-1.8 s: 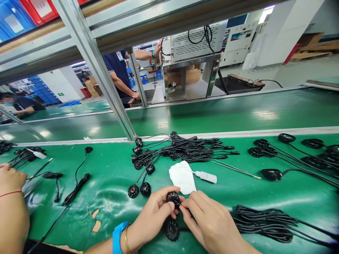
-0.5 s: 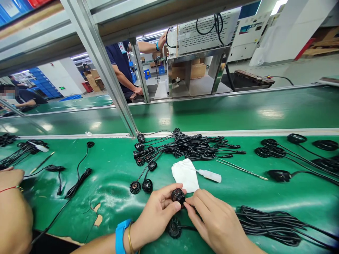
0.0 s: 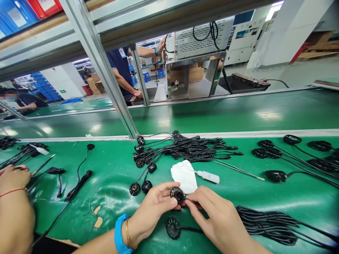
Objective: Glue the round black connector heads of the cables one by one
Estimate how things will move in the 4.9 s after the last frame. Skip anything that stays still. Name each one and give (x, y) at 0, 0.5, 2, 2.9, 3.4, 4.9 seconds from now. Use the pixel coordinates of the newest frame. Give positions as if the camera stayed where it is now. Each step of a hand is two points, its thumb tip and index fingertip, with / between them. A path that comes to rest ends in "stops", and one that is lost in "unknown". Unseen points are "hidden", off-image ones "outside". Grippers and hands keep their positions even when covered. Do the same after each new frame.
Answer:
small white glue bottle: (209, 177) (209, 177) (212, 171) (208, 174) (219, 172) (230, 179)
left hand: (180, 201)/(180, 184) (182, 208)/(177, 194) (183, 205)/(178, 193) (183, 205)/(178, 194) (182, 201)/(177, 192) (181, 201)/(177, 194)
right hand: (192, 202)/(190, 202) (188, 208)/(186, 208) (205, 172)/(205, 166) (204, 177)/(202, 169) (212, 173)/(211, 170) (219, 177)/(218, 175)

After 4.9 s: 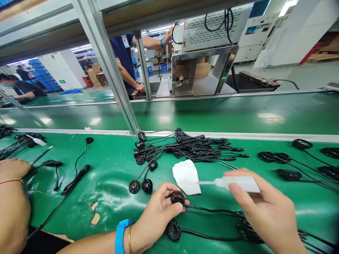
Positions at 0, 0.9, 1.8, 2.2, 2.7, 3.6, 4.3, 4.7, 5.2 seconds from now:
round black connector head with cable: (177, 198) (178, 201) (178, 199) (176, 201) (180, 210) (176, 201) (176, 200) (176, 200) (174, 198)
small white glue bottle: (239, 184) (210, 176) stops
long metal tweezers: (229, 166) (229, 166) (229, 166) (229, 166) (229, 166) (239, 181) (233, 188) (227, 195) (209, 211)
left hand: (184, 204)/(180, 195) (187, 209)/(181, 197) (186, 204)/(185, 194) (180, 211)/(184, 199) (176, 216)/(186, 203) (182, 209)/(181, 195) (182, 210)/(181, 195) (182, 210)/(180, 196) (181, 206)/(179, 195)
right hand: (227, 181)/(226, 178) (206, 185)/(204, 176) (192, 206)/(190, 208) (190, 210)/(191, 213) (193, 214)/(196, 218) (248, 180)/(251, 188) unknown

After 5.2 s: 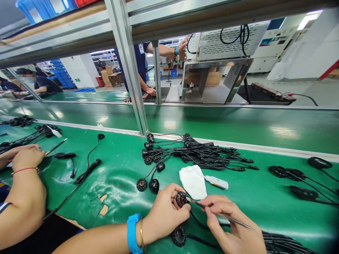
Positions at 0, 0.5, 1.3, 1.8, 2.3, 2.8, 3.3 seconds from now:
long metal tweezers: (220, 213) (210, 199) (212, 202) (224, 209) (214, 213) (207, 210) (219, 207)
right hand: (211, 210)/(212, 213) (202, 199)/(200, 200) (197, 203)/(194, 202) (203, 206)/(200, 205) (196, 209)/(193, 207) (196, 206)/(193, 207) (203, 205)/(198, 204)

